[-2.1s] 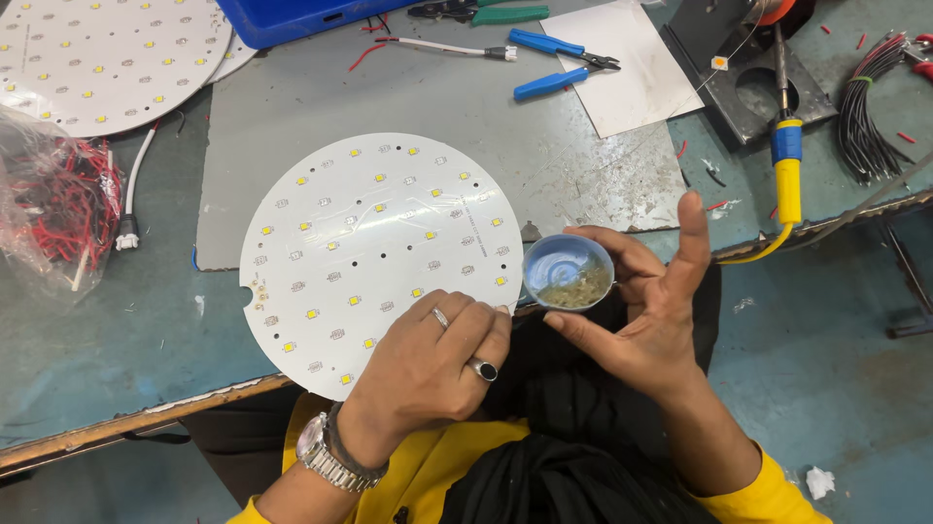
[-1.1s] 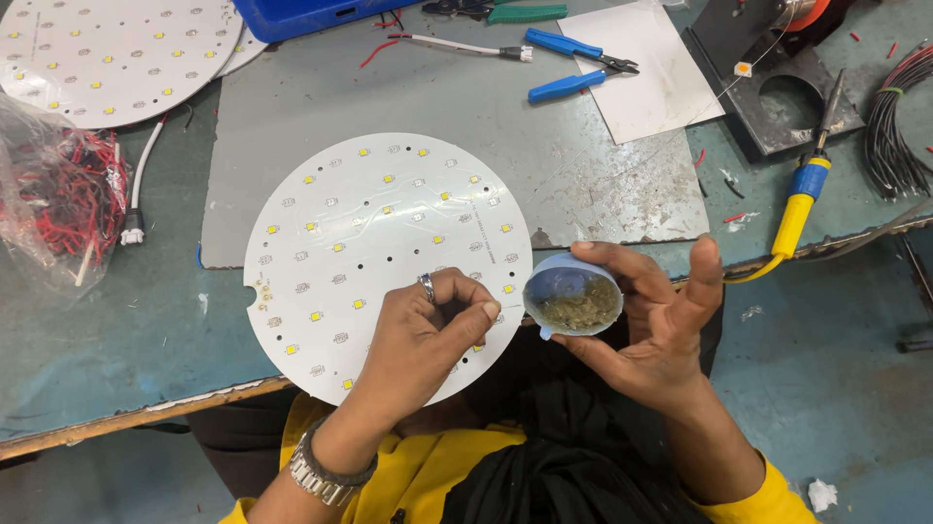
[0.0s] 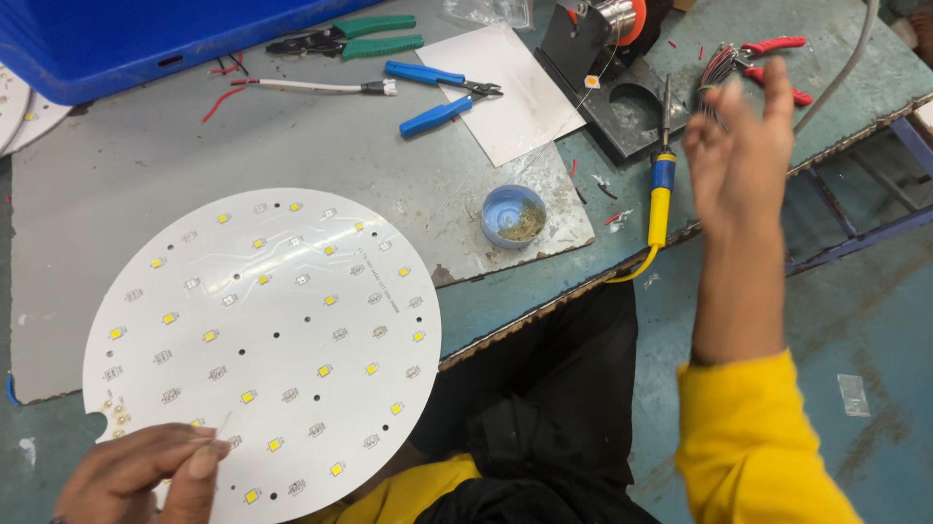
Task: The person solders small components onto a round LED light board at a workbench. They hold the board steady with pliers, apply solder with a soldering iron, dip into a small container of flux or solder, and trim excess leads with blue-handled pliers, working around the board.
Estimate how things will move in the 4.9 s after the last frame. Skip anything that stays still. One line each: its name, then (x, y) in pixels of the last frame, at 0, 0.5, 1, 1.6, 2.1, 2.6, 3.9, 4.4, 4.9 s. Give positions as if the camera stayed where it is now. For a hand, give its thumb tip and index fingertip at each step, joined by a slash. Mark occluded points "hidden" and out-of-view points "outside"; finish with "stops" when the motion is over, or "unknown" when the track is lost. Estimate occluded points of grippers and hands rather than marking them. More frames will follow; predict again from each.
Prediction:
blue soldering iron: hidden hidden hidden (751, 139) (640, 156) (686, 163) (649, 148) (695, 132) (689, 128)
short thin wire lead: (223, 424) (155, 476) (175, 455) (201, 446) (209, 441) (210, 442) (206, 442) stops
left hand: (212, 447)/(202, 453) (134, 505)/(134, 519) (141, 477)/(140, 476) (193, 441)/(189, 441) (179, 465)/(174, 475) (185, 460)/(180, 469) (180, 461)/(172, 468) (182, 458)/(171, 470) (179, 454)/(168, 457)

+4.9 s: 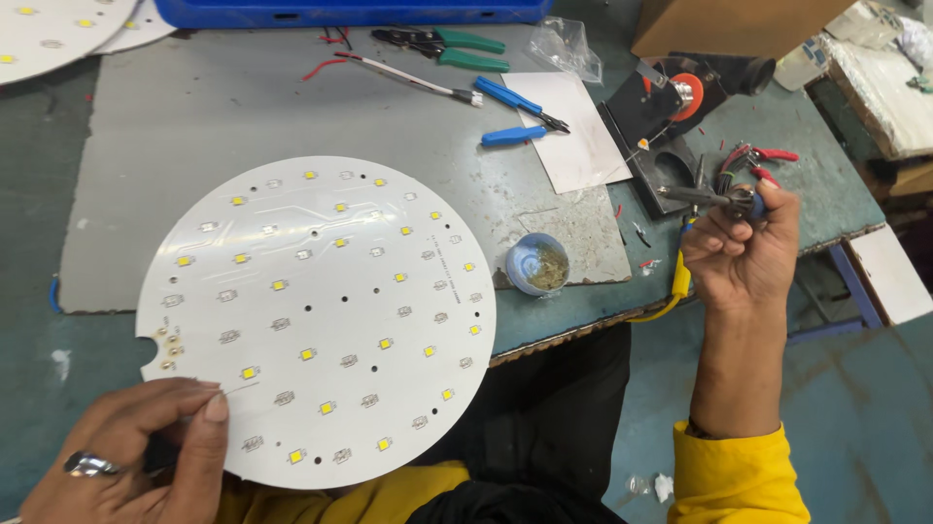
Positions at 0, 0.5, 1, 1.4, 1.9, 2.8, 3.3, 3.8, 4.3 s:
blue soldering iron: (736, 201) (727, 217) (710, 228) (734, 232) (670, 226) (625, 229) (600, 233) (534, 226) (519, 227)
left hand: (214, 400)/(200, 402) (213, 402)/(199, 406) (212, 407)/(193, 407) (217, 400)/(204, 397) (321, 237)/(313, 233) (344, 256)/(329, 258) (348, 260)/(346, 248) (349, 256)/(347, 245) (345, 256)/(352, 242)
right hand: (767, 187)/(755, 215) (727, 197)/(728, 204) (697, 211)/(702, 223) (732, 212)/(734, 225) (709, 253)/(673, 278) (646, 250)/(629, 264) (622, 239)/(619, 243) (537, 221)/(560, 215) (523, 219)/(546, 208)

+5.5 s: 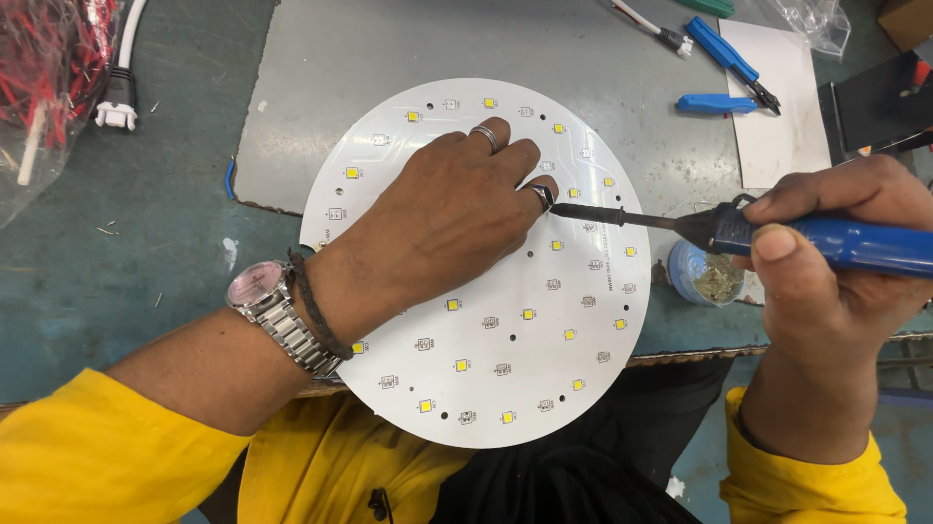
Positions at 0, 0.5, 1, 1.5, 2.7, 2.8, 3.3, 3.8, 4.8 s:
blue soldering iron: (787, 237) outside outside outside hidden hidden hidden hidden hidden
blue-handled cutting pliers: (727, 80) (727, 80) (727, 80) (727, 80) (650, 179) (646, 179) (640, 181) (636, 181) (737, 68)
left hand: (510, 209)/(528, 190) (508, 211)/(513, 196) (516, 217)/(501, 206) (523, 226)/(513, 209) (504, 204)/(512, 199) (505, 204)/(515, 197) (508, 210)/(513, 199) (507, 210)/(512, 201) (483, 108)/(472, 104)
right hand: (766, 222)/(781, 218) outside outside (825, 107)/(868, 29) (728, 243)/(746, 68) (718, 242)/(733, 69) (706, 237)/(719, 67) (693, 234)/(696, 87) (716, 106)/(755, 31)

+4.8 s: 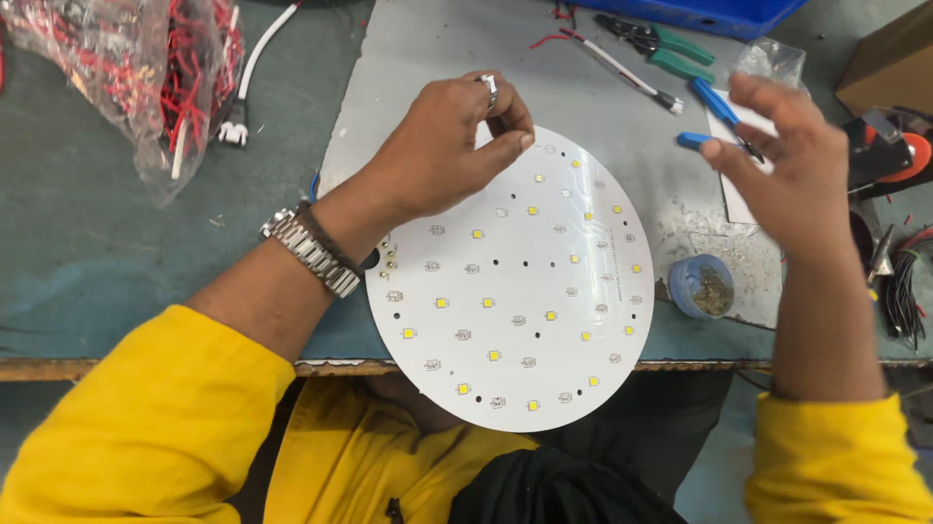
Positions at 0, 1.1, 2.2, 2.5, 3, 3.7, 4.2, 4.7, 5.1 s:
small blue cup: (701, 287) (701, 287) (701, 287) (701, 287) (701, 287) (701, 287) (702, 334) (697, 362) (698, 362)
blue-handled cutting pliers: (720, 124) (757, 146) stops
short thin wire lead: hidden (701, 389) (696, 406) (700, 412) (691, 406) hidden hidden hidden hidden
left hand: (523, 141)/(513, 138) (700, 397)/(694, 387) (689, 413)/(683, 409) (694, 421)/(689, 415) (684, 415)/(682, 409) (660, 376)/(656, 367) (694, 376)/(696, 367) (715, 380)/(725, 369) (715, 386)/(719, 378)
right hand: (705, 150)/(732, 95) (697, 396)/(707, 373) (695, 409)/(711, 396) (700, 413)/(717, 400) (690, 409)/(705, 395) (680, 333)/(818, 259) (668, 362)/(841, 314) (660, 388)/(867, 369) (655, 384)/(863, 371)

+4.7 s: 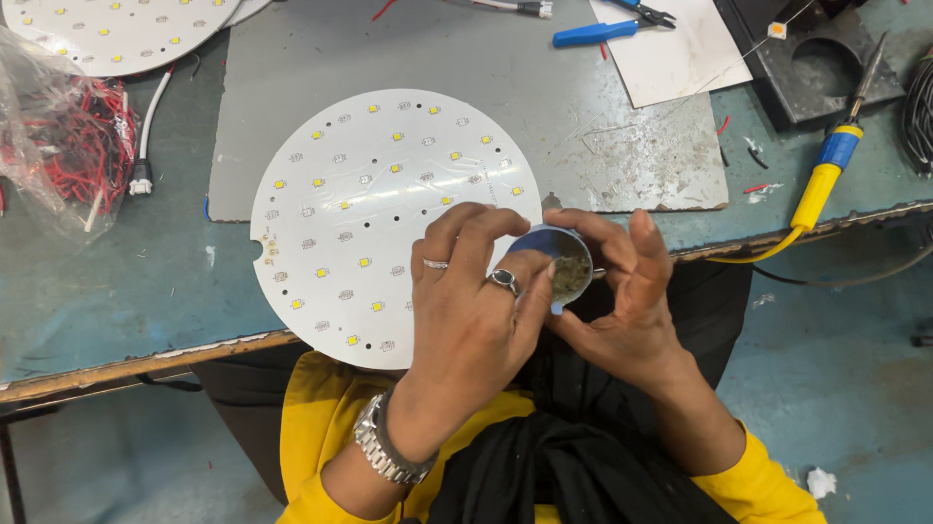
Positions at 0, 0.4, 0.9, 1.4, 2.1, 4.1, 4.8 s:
small blue cup: (554, 263) (550, 263) (552, 260) (545, 256) (546, 253) (603, 162) (603, 162)
short thin wire lead: hidden hidden (558, 270) (508, 260) (496, 263) (302, 254) (276, 252)
left hand: (544, 275)/(540, 261) (557, 281)/(551, 272) (543, 283)/(540, 270) (494, 273)/(490, 262) (484, 280)/(480, 267) (290, 267)/(260, 290) (268, 270)/(265, 278)
right hand: (537, 299)/(645, 218) (530, 296)/(636, 221) (535, 295)/(641, 214) (529, 292)/(633, 197) (530, 296)/(648, 187) outside outside

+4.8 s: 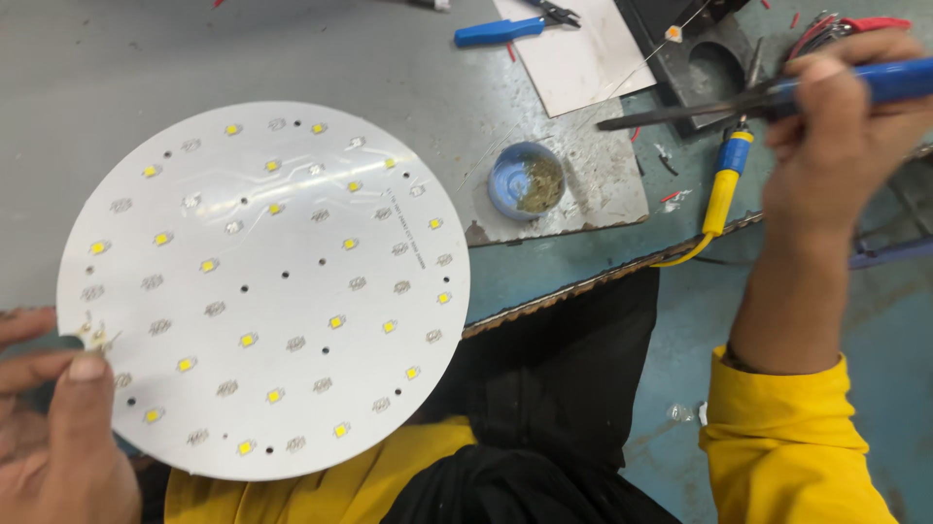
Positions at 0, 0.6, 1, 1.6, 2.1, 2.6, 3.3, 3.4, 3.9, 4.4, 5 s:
blue soldering iron: (809, 93) (766, 84) (763, 80) (754, 77) (756, 84) (740, 91) (793, 90) (797, 92) (669, 90) (486, 183) (465, 187)
short thin wire lead: (111, 342) (107, 351) (108, 351) (110, 351) (109, 353) (102, 357) (138, 341) (150, 338) (102, 319) hidden hidden
left hand: (99, 372)/(98, 381) (92, 385)/(65, 366) (89, 374)/(76, 378) (90, 363)/(83, 382) (94, 365)/(90, 382) (92, 357)/(90, 372) (124, 352)/(109, 357) (133, 344)/(116, 352) (86, 336)/(68, 341) (85, 338)/(72, 321) (116, 349)/(110, 350)
right hand: (836, 74)/(821, 89) (737, 63)/(735, 75) (724, 60)/(720, 77) (721, 56)/(715, 79) (713, 73)/(713, 86) (683, 88)/(688, 95) (826, 57)/(794, 90) (820, 61)/(792, 105) (708, 102)/(687, 133) (493, 176)/(497, 180) (463, 188)/(476, 191)

